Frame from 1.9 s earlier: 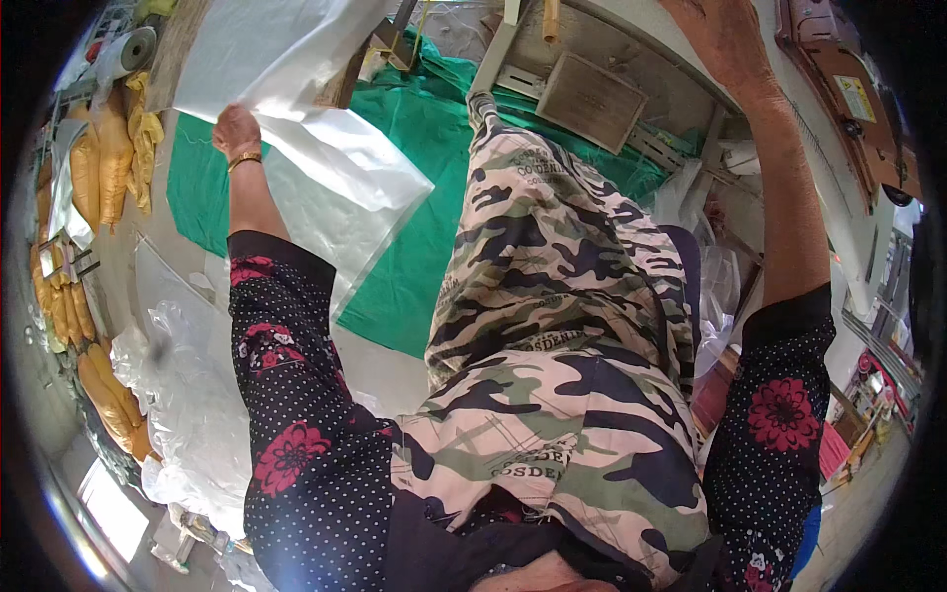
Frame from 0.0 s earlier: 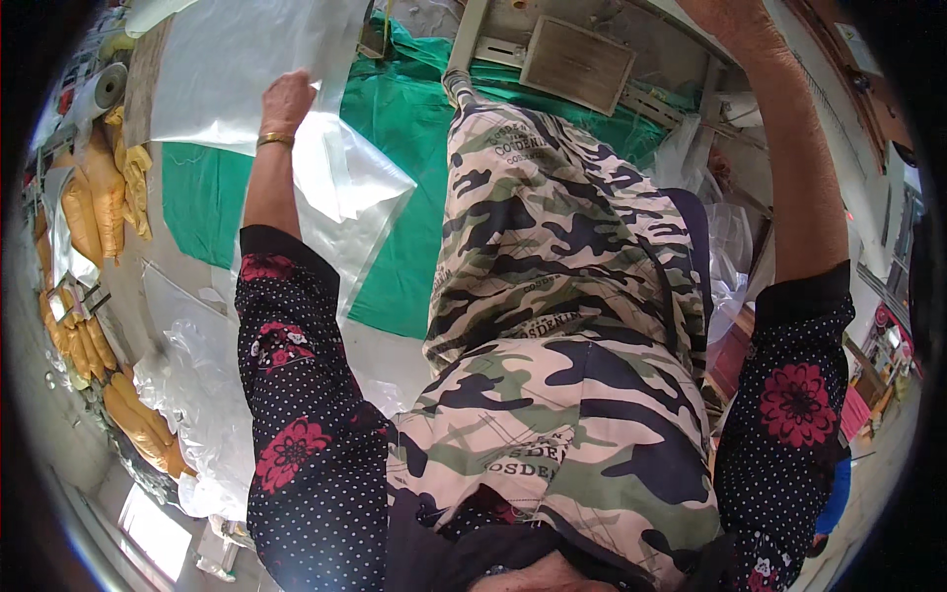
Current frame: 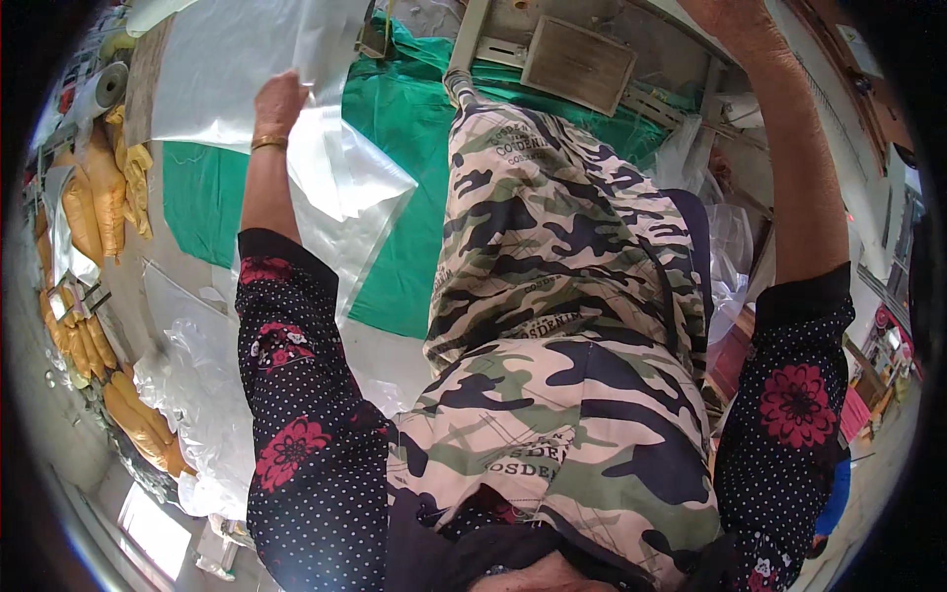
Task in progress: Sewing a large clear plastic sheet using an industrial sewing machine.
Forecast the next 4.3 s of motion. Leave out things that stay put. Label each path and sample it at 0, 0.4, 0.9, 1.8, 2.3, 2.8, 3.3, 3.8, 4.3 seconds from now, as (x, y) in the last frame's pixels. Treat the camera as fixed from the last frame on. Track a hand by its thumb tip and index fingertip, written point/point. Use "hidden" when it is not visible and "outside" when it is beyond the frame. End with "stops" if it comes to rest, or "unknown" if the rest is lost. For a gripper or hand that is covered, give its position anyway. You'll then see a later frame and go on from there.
large translucent plastic bag sheet: (303, 118) (306, 121) (310, 116) (301, 69) (291, 129) (386, 191) (451, 161) (471, 159) (463, 156)
left hand: (302, 86)/(294, 83) (277, 101)/(272, 101) (285, 84)/(274, 90) (194, 101)/(200, 89) (298, 222)/(292, 189) (422, 351)/(436, 336) (580, 263)/(568, 244) (582, 233)/(564, 233) (565, 210)/(552, 213)

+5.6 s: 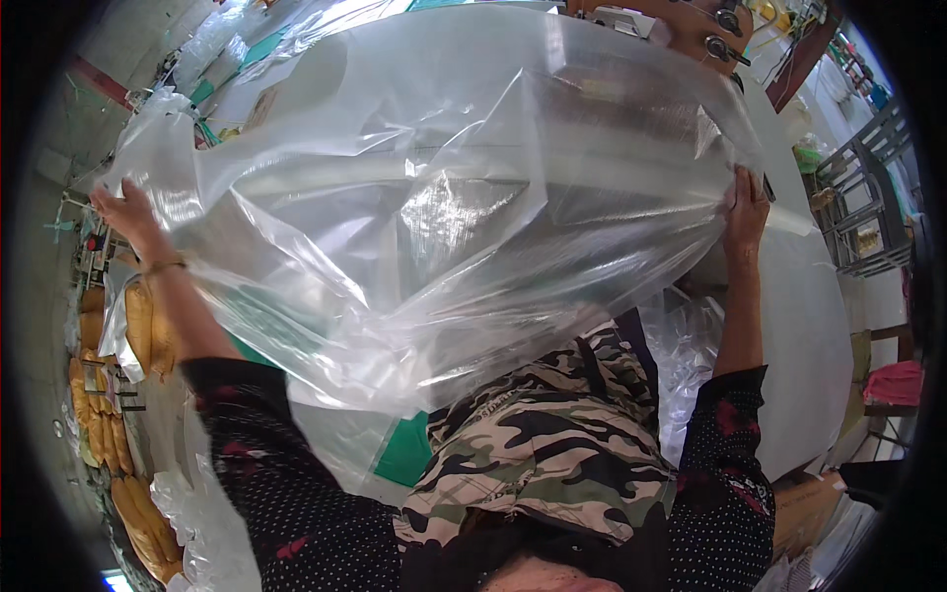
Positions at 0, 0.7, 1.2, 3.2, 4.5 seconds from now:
large translucent plastic bag sheet: (436, 215) (440, 234) (420, 258) (416, 307) (383, 296)
left hand: (133, 184)/(113, 188) (429, 133)/(397, 108) (433, 137)/(397, 115) (400, 393)/(403, 397) (103, 356)/(88, 345)
right hand: (742, 172)/(729, 164) (637, 267)/(628, 261) (626, 291)/(645, 305) (469, 172)/(445, 133) (478, 194)/(467, 146)

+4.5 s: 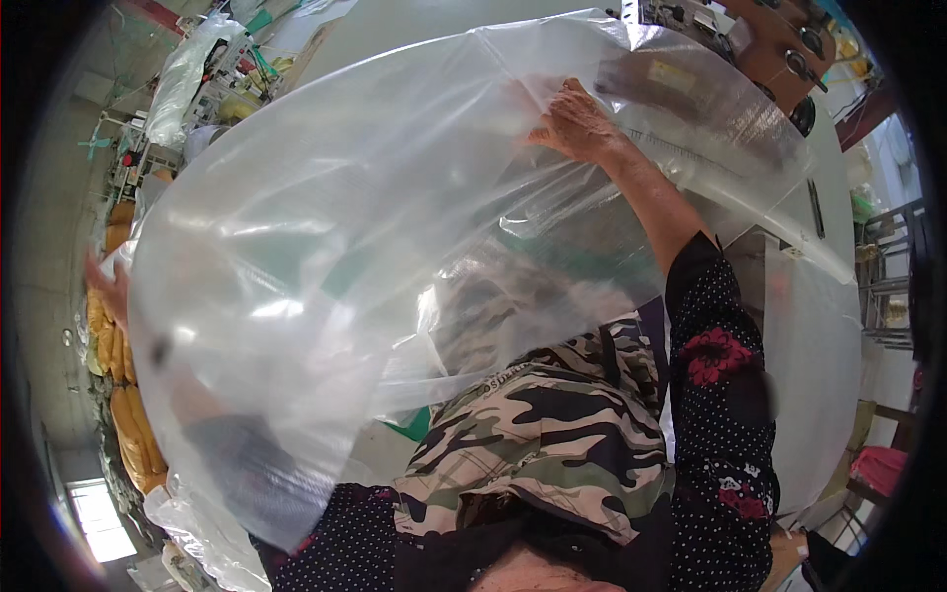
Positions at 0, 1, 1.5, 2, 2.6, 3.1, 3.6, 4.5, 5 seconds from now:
large translucent plastic bag sheet: (414, 229) (468, 242) (430, 225) (490, 196) (517, 187) (547, 173) (595, 196) (609, 245) (648, 244)
clear glossy plastic sheet: (653, 370) (653, 370) (653, 370) (653, 370) (653, 370) (653, 370) (653, 370) (677, 383) (675, 374)
left hand: (127, 243)/(115, 231) (340, 328)/(330, 343) (203, 337)/(205, 318) (322, 180)/(335, 151) (424, 49)/(394, 28) (578, 93)/(573, 70) (634, 125)/(642, 94) (670, 163)/(690, 134) (695, 160)/(702, 142)
right hand: (535, 152)/(534, 103) (534, 122)/(542, 86) (532, 124)/(531, 83) (531, 116)/(534, 57) (509, 135)/(503, 85) (589, 212)/(601, 179) (626, 241)/(632, 243) (702, 432)/(714, 441) (690, 408)/(688, 411)

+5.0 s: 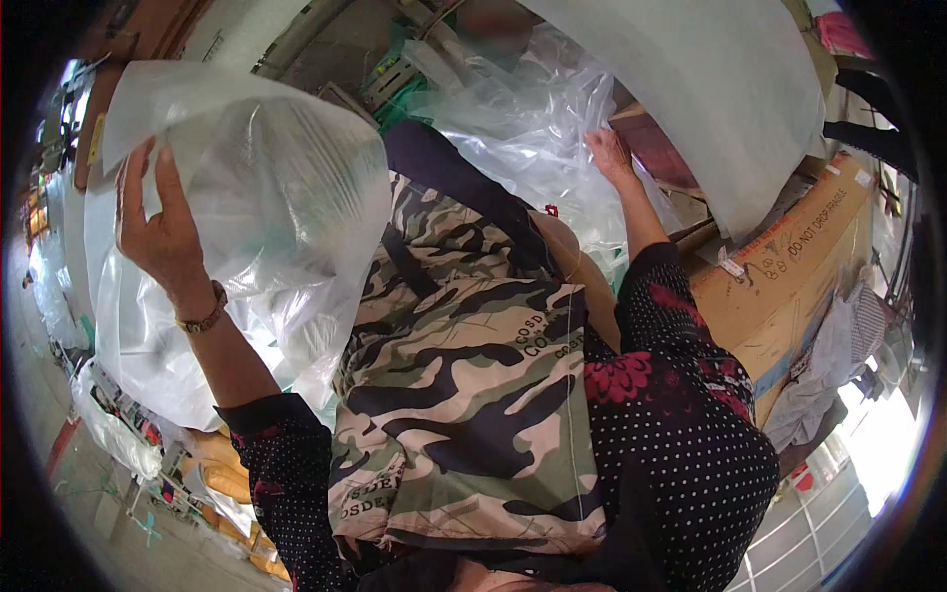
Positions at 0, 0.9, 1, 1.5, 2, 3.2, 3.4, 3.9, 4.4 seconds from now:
large translucent plastic bag sheet: (244, 237) (171, 524) stops
clear glossy plastic sheet: (533, 133) (269, 191) (149, 219) (115, 160) (169, 205) (205, 329) (186, 323) (211, 276) (191, 400)
left hand: (162, 154)/(147, 138) (250, 194)/(254, 126) (174, 330)/(148, 231) (110, 420)/(86, 406) (67, 318)/(54, 322) (190, 468)/(146, 464) (197, 351)/(159, 328) (230, 284)/(222, 278) (228, 321)/(210, 316)

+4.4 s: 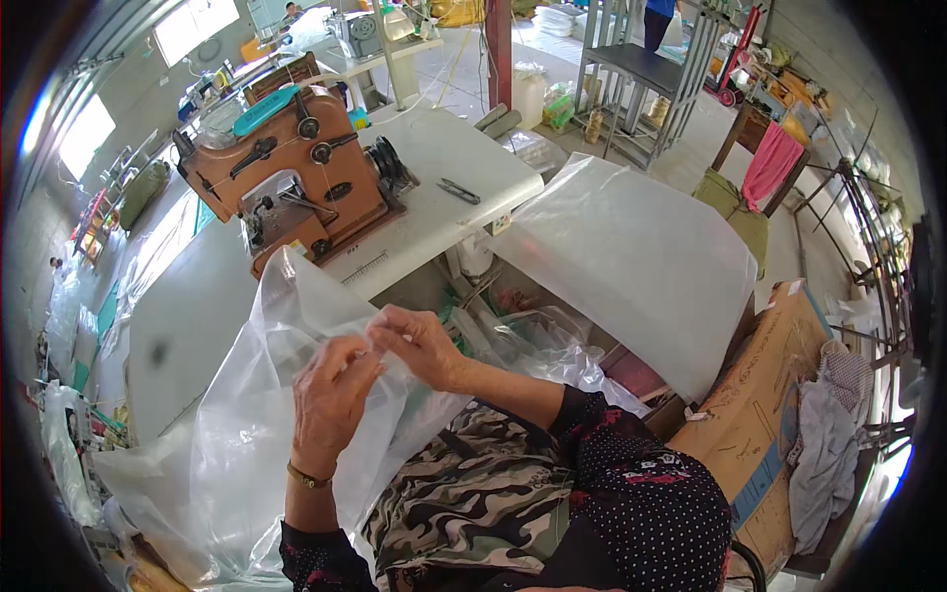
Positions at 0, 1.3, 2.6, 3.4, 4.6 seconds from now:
clear glossy plastic sheet: (289, 422) (296, 443) (293, 407) (285, 385) (326, 418)
left hand: (380, 372)/(375, 361) (333, 346)/(324, 353) (246, 216)/(244, 221) (196, 224)/(192, 226) (307, 307)/(301, 314)
right hand: (375, 330)/(378, 335) (358, 348)/(356, 356) (319, 319)/(299, 323) (377, 316)/(383, 300) (373, 364)/(372, 346)

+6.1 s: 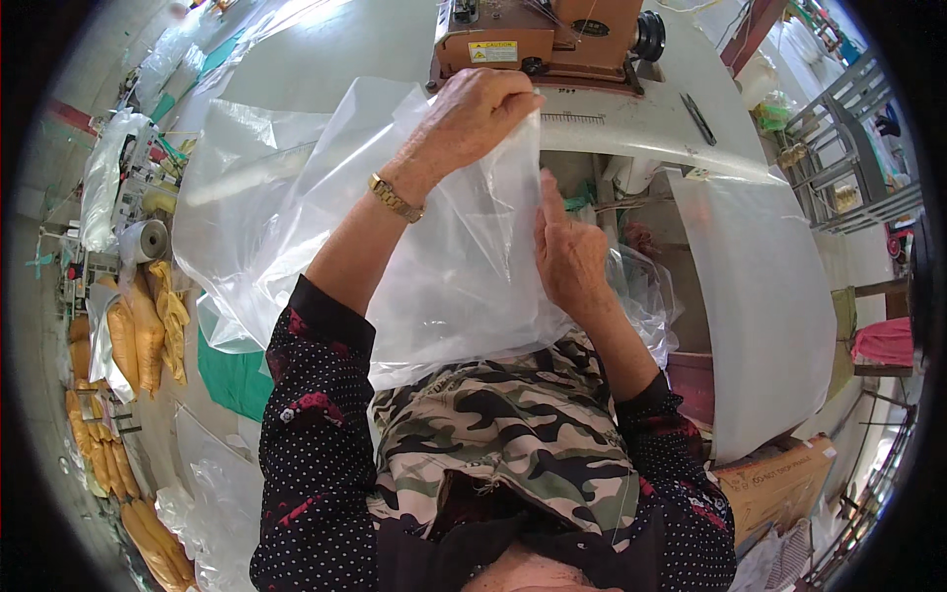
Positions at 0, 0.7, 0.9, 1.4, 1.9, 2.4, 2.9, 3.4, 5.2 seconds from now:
clear glossy plastic sheet: (429, 252) (434, 231) (433, 224) (427, 222) (422, 200) (429, 189) (414, 190) (414, 188) (400, 176)
left hand: (538, 99)/(512, 101) (555, 84)/(533, 92) (556, 68)/(531, 83) (525, 64)/(504, 66) (467, 28)/(457, 34) (454, 30)/(441, 24) (437, 24)/(433, 20) (438, 20)/(434, 17) (413, 232)/(385, 146)
right hand: (532, 219)/(550, 178) (556, 104)/(554, 138) (546, 108)/(554, 96) (518, 108)/(526, 77) (474, 66)/(466, 41) (467, 63)/(466, 44) (466, 46)/(464, 33) (462, 54)/(461, 29) (457, 48)/(454, 23)

